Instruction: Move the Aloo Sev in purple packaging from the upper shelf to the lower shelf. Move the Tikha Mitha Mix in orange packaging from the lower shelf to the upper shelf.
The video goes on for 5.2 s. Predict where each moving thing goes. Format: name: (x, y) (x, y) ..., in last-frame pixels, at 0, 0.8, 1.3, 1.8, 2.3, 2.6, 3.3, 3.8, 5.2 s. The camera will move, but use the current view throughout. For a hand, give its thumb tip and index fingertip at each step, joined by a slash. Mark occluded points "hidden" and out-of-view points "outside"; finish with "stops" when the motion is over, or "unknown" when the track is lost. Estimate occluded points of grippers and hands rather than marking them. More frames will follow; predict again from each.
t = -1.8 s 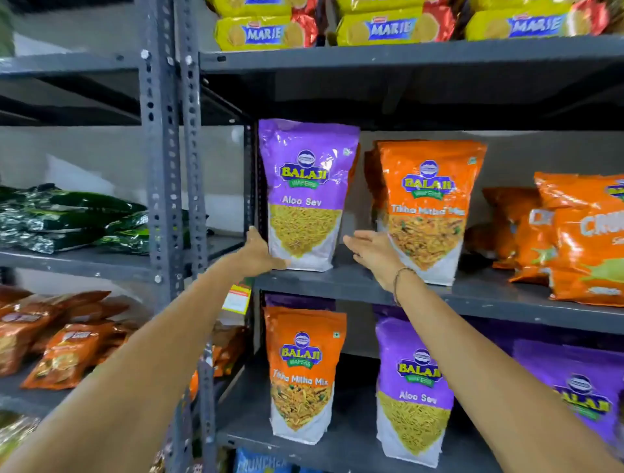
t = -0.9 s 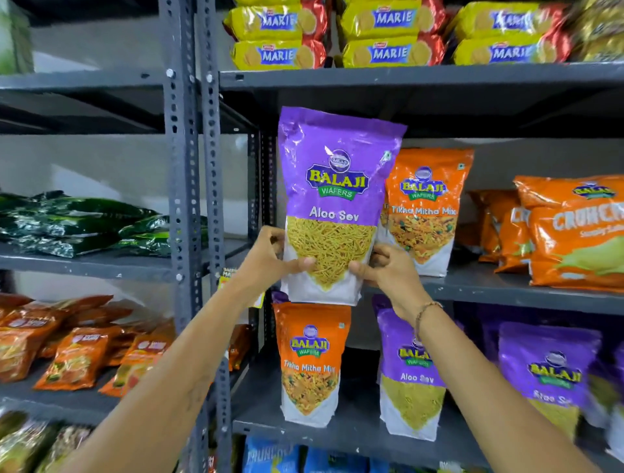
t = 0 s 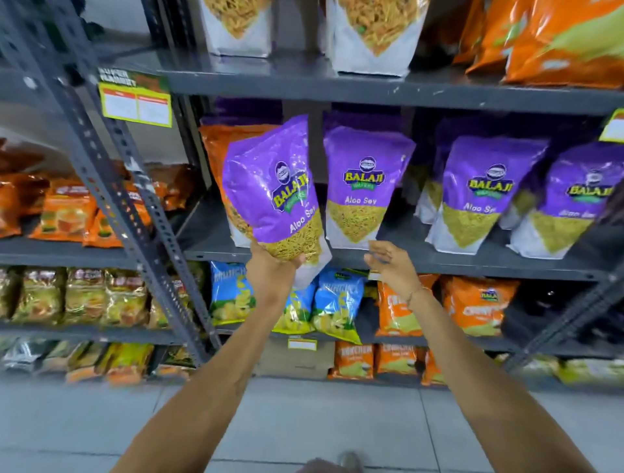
purple Aloo Sev packet: (281, 203) (307, 193) (298, 201) stops
orange Tikha Mitha Mix packet: (220, 171) (220, 171) (220, 171) (217, 167) (201, 192) (196, 164) outside outside outside
left hand: (306, 254)/(267, 243) (318, 232)/(290, 228) (234, 208)/(218, 210) (247, 223)/(235, 207) (218, 239)/(209, 220) (217, 220)/(207, 196) outside (209, 4)/outside (204, 24)/outside
right hand: (365, 258)/(367, 247) (334, 254)/(328, 252) (265, 255)/(261, 244) (248, 234)/(278, 217) (230, 248)/(257, 229) (238, 230)/(262, 205) (193, 3)/(238, 10) (231, 16)/(269, 33) (222, 19)/(263, 21)

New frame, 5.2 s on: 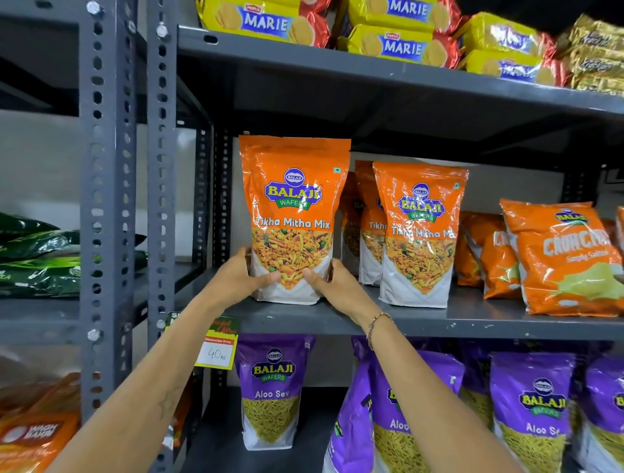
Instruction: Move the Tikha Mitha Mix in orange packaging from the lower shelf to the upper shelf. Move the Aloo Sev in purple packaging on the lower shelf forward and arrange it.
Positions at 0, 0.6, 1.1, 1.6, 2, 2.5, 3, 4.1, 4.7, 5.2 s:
purple Aloo Sev packet: (351, 419) (351, 419) (351, 426) (303, 428) (274, 417) (271, 415) stops
orange Tikha Mitha Mix packet: (293, 219) (289, 289) stops
purple Aloo Sev packet: (400, 419) (400, 419) (400, 419) (400, 419) (400, 419) (400, 419) (400, 419) (411, 407) (418, 412) (417, 413)
left hand: (284, 275)/(263, 252) (337, 431)/(324, 408) outside outside outside/(260, 457) outside/(251, 452) outside/(247, 453) outside/(373, 453) outside/(379, 471) outside
right hand: (299, 270)/(320, 263) (420, 469)/(407, 464) outside outside/(338, 458) outside outside/(291, 463) outside/(289, 464) outside/(421, 454) outside/(424, 459) outside/(424, 458)

